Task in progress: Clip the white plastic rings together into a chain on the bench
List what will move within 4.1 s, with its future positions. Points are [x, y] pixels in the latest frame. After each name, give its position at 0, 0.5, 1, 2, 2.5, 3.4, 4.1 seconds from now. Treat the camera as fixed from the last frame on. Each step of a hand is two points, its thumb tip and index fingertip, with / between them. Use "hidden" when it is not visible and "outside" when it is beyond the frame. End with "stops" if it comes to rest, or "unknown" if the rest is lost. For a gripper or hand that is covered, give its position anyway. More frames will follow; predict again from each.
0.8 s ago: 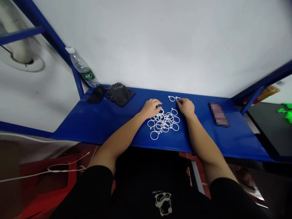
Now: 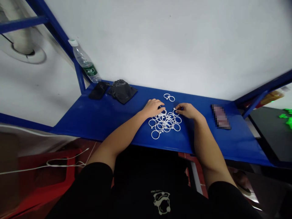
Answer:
white plastic ring: [176, 112] [166, 107] [163, 107] [176, 99] stops
white plastic ring: hidden hidden hidden [159, 104] [166, 104] [168, 105] [172, 103]
left hand: [164, 108]/[164, 106] [165, 107]/[167, 105] [161, 106]/[164, 106] [158, 102]/[158, 102] [163, 104]/[164, 103] [163, 106]/[165, 104] [157, 102]/[158, 103]
right hand: [176, 111]/[175, 110] [166, 107]/[165, 108] [165, 108]/[163, 110] [169, 105]/[167, 103] [166, 105]/[165, 105] [173, 105]/[169, 103] [171, 105]/[170, 103]

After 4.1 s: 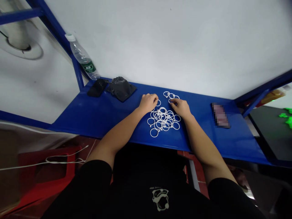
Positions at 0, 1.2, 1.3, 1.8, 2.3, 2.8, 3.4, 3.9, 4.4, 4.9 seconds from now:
white plastic ring: [158, 103] [165, 100] [165, 100] [166, 102] [167, 102] [171, 100] hidden hidden hidden hidden
white plastic ring: hidden hidden hidden hidden hidden [162, 110] [163, 105] [168, 104] [166, 101] [165, 101]
left hand: [156, 100]/[157, 101] [163, 103]/[165, 95] [163, 103]/[165, 97] [164, 104]/[165, 102] [165, 103]/[164, 105] [163, 109]/[163, 109] [162, 102]/[163, 104] [164, 105]/[167, 102] [163, 101]/[164, 100] [160, 102]/[165, 97]
right hand: [171, 103]/[169, 101] [165, 106]/[165, 103] [165, 106]/[165, 104] [168, 106]/[166, 105] [169, 104]/[167, 104] [172, 100]/[170, 99] [165, 107]/[163, 106] [168, 101]/[170, 105] [166, 102]/[169, 106] [165, 105]/[165, 106]

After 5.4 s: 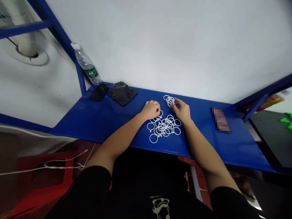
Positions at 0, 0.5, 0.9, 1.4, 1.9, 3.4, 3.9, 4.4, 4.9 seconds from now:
white plastic ring: [160, 113] [164, 109] [165, 107] [175, 102] [181, 103] stops
white plastic ring: hidden hidden hidden hidden [161, 112] [168, 107] [172, 111] stops
white plastic ring: hidden hidden hidden hidden hidden hidden [153, 111] [162, 111] [174, 103]
left hand: [159, 110]/[159, 111] [164, 109]/[166, 107] [161, 107]/[163, 108] [159, 108]/[163, 105] [160, 109]/[161, 110] [163, 108]/[164, 106] [151, 108]/[151, 109] [160, 109]/[163, 110] [161, 110]/[161, 110]
right hand: [172, 104]/[172, 99] [167, 108]/[166, 108] [166, 109]/[166, 109] [171, 105]/[172, 104] [168, 106]/[168, 107] [171, 107]/[167, 107] [172, 104]/[170, 101] [162, 114]/[158, 111] [174, 105]/[171, 103]

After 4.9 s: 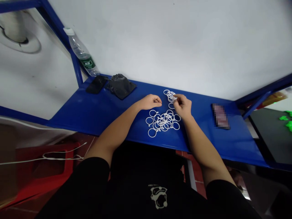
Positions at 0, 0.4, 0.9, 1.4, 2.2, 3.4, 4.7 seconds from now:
white plastic ring: [153, 113] [155, 112] [158, 107] [158, 107] [166, 103] [168, 98] hidden
left hand: [160, 105]/[160, 105] [153, 109]/[155, 110] [157, 104]/[161, 103] [157, 104]/[160, 104] [163, 104]/[166, 104] [163, 102]/[166, 100] [157, 111]/[158, 111]
right hand: [174, 101]/[171, 98] [177, 99]/[174, 97] [178, 101]/[175, 103] [178, 99]/[175, 95] [167, 105]/[165, 104] [172, 102]/[168, 98] [165, 107]/[163, 106]

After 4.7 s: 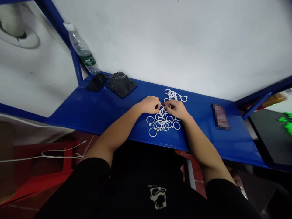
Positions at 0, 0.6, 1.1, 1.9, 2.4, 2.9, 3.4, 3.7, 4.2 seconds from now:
white plastic ring: [163, 109] [164, 109] [168, 103] [167, 101] [169, 100] [168, 100] [171, 97] [177, 98] hidden
left hand: [157, 110]/[158, 110] [159, 107]/[160, 108] [163, 104]/[168, 103] [163, 101]/[164, 102] [167, 101]/[168, 101] [162, 100]/[167, 102] [163, 100]/[168, 99] [164, 103]/[168, 102] [165, 107]/[168, 107]
right hand: [166, 107]/[163, 105] [165, 108]/[165, 109] [168, 100]/[169, 102] [168, 102]/[168, 104] [170, 100]/[170, 101] [168, 101]/[168, 102] [173, 98]/[172, 99] [176, 100]/[177, 100] [173, 111]/[173, 109]

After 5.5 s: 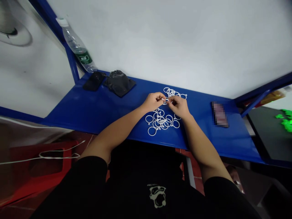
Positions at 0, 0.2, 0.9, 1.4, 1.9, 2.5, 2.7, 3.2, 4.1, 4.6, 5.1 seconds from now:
white plastic ring: [178, 116] [178, 116] [177, 116] [172, 103] [168, 101] [165, 102] [165, 103] [176, 97] hidden hidden hidden
white plastic ring: hidden hidden hidden hidden hidden hidden hidden [156, 111] [167, 100] stops
left hand: [163, 100]/[165, 100] [161, 101]/[164, 102] [164, 104]/[167, 103] [166, 105]/[169, 103] [167, 102]/[169, 100] [162, 102]/[166, 101] [161, 101]/[165, 102] [156, 106]/[161, 105] [162, 102]/[165, 100] [164, 102]/[163, 103] [164, 101]/[163, 102]
right hand: [166, 101]/[167, 102] [166, 104]/[166, 104] [177, 113]/[176, 109] [174, 101]/[174, 101] [169, 102]/[169, 104] [165, 103]/[167, 105] [163, 105]/[166, 106] [172, 97]/[175, 96] [167, 101]/[166, 103] [168, 102]/[162, 100] [168, 102]/[165, 101]

